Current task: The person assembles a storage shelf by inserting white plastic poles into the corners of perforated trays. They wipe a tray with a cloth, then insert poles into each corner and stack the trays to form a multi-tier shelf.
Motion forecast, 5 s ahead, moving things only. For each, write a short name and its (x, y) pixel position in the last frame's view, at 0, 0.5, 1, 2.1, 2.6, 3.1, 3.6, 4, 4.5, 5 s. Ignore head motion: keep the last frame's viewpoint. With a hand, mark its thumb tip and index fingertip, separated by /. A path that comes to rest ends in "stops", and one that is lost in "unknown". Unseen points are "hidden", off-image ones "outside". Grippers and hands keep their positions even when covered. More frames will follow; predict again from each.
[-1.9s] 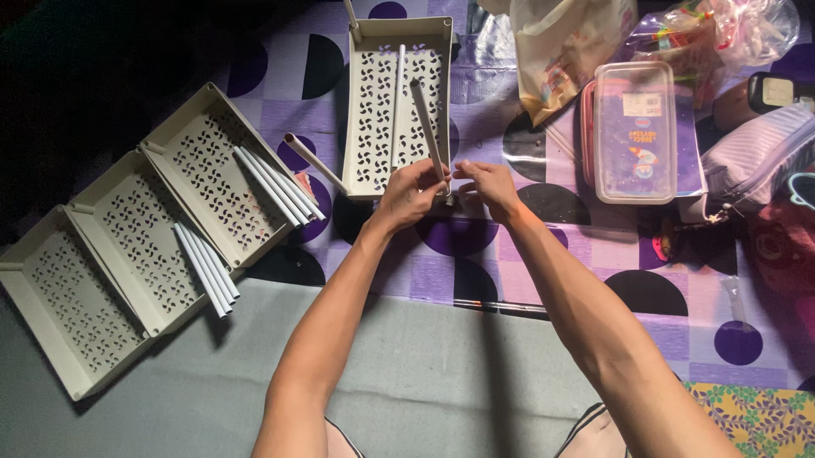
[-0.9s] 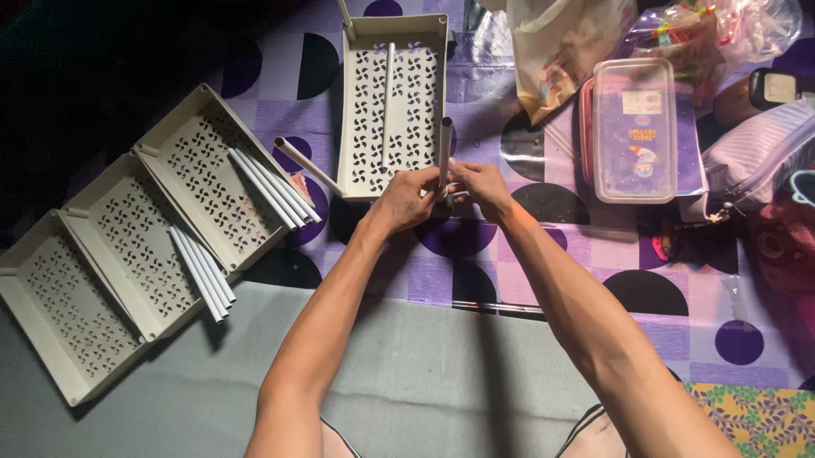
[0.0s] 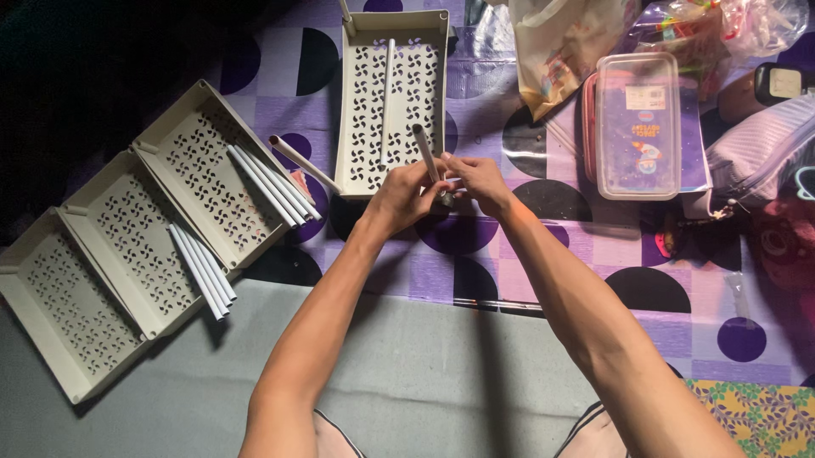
white plastic pole: (428, 156) (445, 172) (428, 164) (425, 174) (426, 161) (428, 155) (427, 154) (421, 164) (424, 161) (433, 160)
left hand: (446, 184)/(447, 170) (451, 187)/(449, 167) (441, 184)/(447, 178) (449, 192)/(447, 169) (445, 138)/(437, 176) (444, 150)/(447, 181) (443, 157)/(442, 176) (441, 151)/(436, 188) (437, 154)/(449, 171) (453, 162)/(448, 180)

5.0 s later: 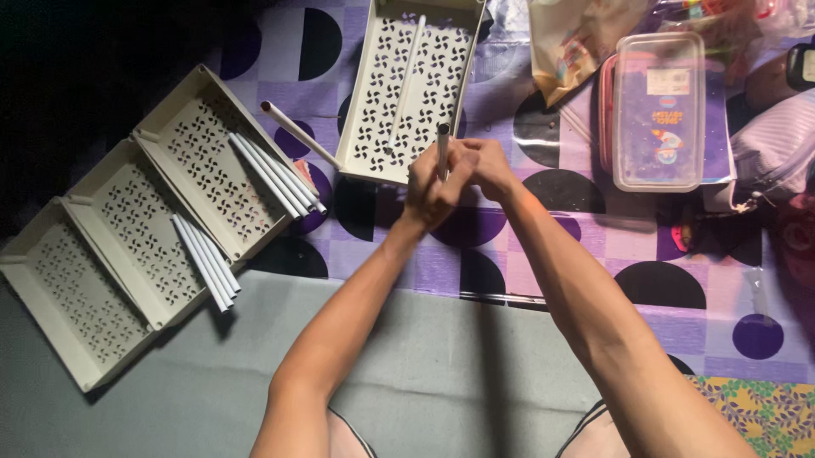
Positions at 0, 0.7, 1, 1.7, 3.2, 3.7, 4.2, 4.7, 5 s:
perforated beige tray: (411, 87) (411, 82) (414, 87) (416, 118) (425, 106) (412, 115) (409, 119) (402, 115) (402, 113)
white plastic pole: (443, 153) (442, 160) (442, 164) (374, 225) (254, 147) stops
white plastic pole: (406, 84) (406, 84) (406, 84) (406, 84) (406, 84) (425, 140) (490, 93) (524, 127) (522, 137)
left hand: (465, 153)/(459, 170) (461, 143)/(468, 159) (462, 138)/(460, 169) (408, 192)/(404, 221) (445, 156)/(439, 153) (426, 149)/(430, 133) (463, 110)/(468, 96) (509, 133)/(510, 116) (505, 139)/(508, 122)
right hand: (451, 143)/(447, 149) (452, 147)/(448, 153) (452, 145)/(449, 151) (460, 130)/(461, 139) (507, 147)/(519, 150) (499, 164)/(503, 156) (515, 159)/(504, 175) (507, 154)/(492, 167) (511, 149)/(492, 158)

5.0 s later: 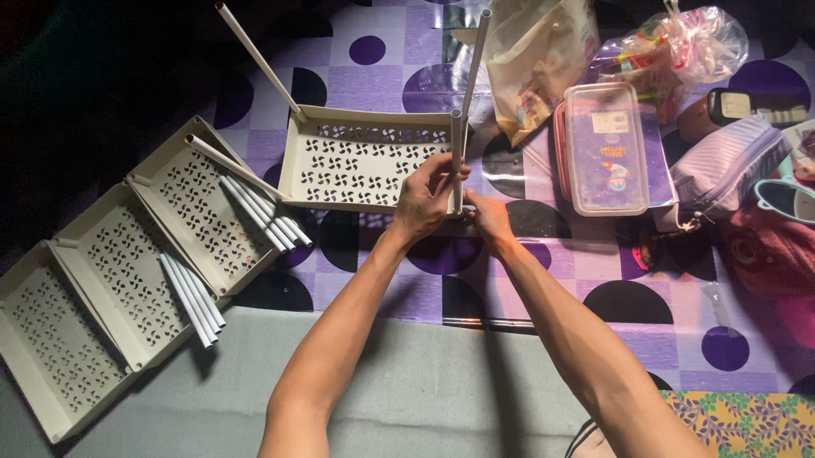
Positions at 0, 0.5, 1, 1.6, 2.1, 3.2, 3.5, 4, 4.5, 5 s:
white plastic pole: (456, 162) (455, 173) (445, 174) (451, 172) (456, 183) (449, 188) (450, 188) (450, 190) (444, 182) (436, 171)
left hand: (459, 176)/(460, 162) (456, 186)/(462, 169) (459, 171)/(463, 170) (479, 157)/(467, 190) (484, 175)/(470, 208) (460, 178)/(460, 198) (466, 177)/(463, 208) (462, 181)/(464, 204) (456, 192)/(451, 215) (458, 194)/(453, 209)
right hand: (470, 188)/(455, 197) (466, 186)/(459, 197) (462, 183)/(454, 193) (463, 185)/(455, 187) (463, 193)/(453, 196) (456, 193)/(449, 199) (457, 195)/(449, 200) (451, 200)/(446, 206) (448, 201)/(444, 212) (451, 204)/(445, 205)

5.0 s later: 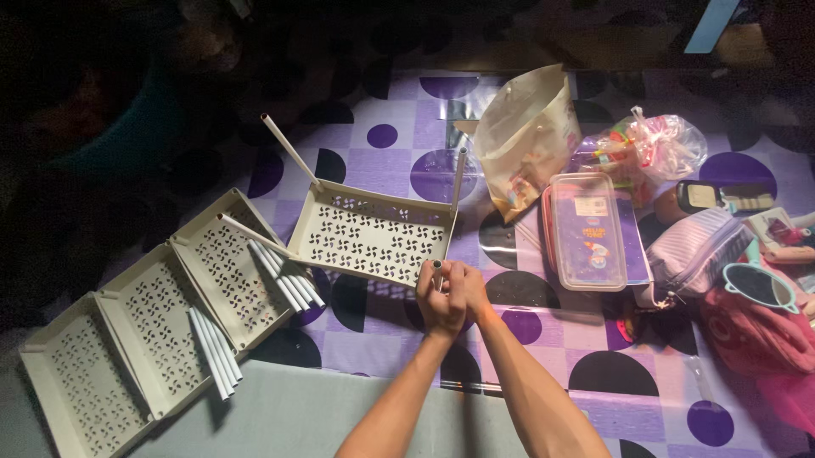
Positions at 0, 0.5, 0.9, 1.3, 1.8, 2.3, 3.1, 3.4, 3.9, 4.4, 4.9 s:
perforated beige tray: (373, 235) (374, 241) (372, 234) (372, 232) (385, 208) (383, 203) (380, 199) stops
white plastic pole: (437, 271) (435, 277) (432, 279) (429, 279) (418, 267) (418, 270) (414, 267) (412, 261) stops
left hand: (454, 267)/(449, 280) (449, 258)/(452, 287) (445, 260)/(455, 280) (440, 265)/(446, 275) (433, 272)/(425, 272) (426, 273)/(423, 272) (422, 272)/(419, 270) (432, 257)/(424, 257) (431, 244)/(438, 262) (431, 235)/(441, 256) (430, 248)/(424, 257)
right hand: (446, 268)/(441, 269) (449, 265)/(440, 266) (446, 257)/(442, 257) (443, 255)/(440, 255) (440, 254)/(439, 253) (439, 251)/(438, 251) (438, 250)/(439, 250) (437, 249)/(437, 248) (436, 249)/(432, 249) (436, 248)/(431, 247) (437, 244)/(432, 242)

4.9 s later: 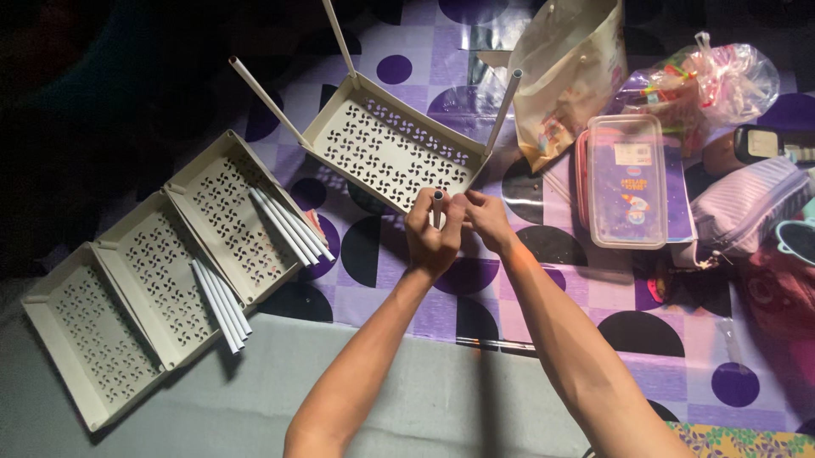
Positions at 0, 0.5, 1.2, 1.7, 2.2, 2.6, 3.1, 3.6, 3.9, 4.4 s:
perforated beige tray: (396, 144) (394, 150) (392, 149) (390, 147) (398, 144) (400, 148) (400, 148) (399, 159) (401, 162) (405, 167)
white plastic pole: (438, 207) (438, 210) (443, 212) (439, 214) (547, 153) stops
left hand: (456, 200)/(448, 210) (458, 188)/(469, 213) (437, 202)/(436, 227) (433, 200)/(445, 223) (410, 209)/(410, 221) (422, 208)/(419, 208) (420, 210)/(419, 208) (422, 203)/(421, 209) (429, 204)/(432, 208) (427, 208)/(428, 216)
right hand: (459, 198)/(453, 195) (458, 200)/(452, 198) (459, 200)/(452, 197) (456, 200)/(450, 200) (452, 223)/(448, 207) (449, 227)/(440, 218) (451, 228)/(442, 220) (468, 228)/(461, 217) (479, 222)/(472, 212) (491, 209)/(488, 197)

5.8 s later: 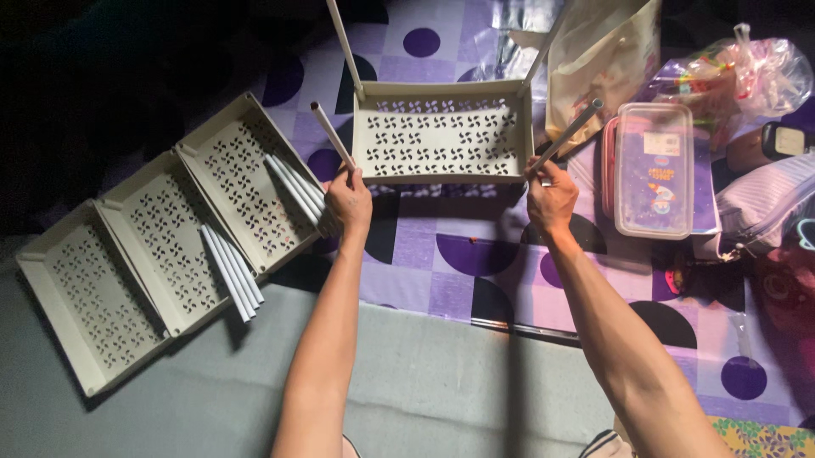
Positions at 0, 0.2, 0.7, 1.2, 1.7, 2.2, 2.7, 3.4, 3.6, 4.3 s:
left hand: (358, 170)/(355, 165) (357, 170)/(354, 163) (362, 168)/(359, 162) (358, 164)/(356, 155) (357, 169)/(340, 157) (347, 184)/(344, 180) (312, 207)/(311, 205) (315, 213)/(313, 214) (320, 207)/(319, 211) (327, 199)/(331, 191)
right hand: (527, 168)/(532, 159) (526, 170)/(533, 159) (535, 167)/(536, 156) (541, 166)/(535, 155) (536, 166)/(550, 152) (492, 172)/(498, 177) (409, 192)/(411, 189) (353, 205)/(357, 204) (351, 206)/(354, 210) (344, 216)/(345, 224)

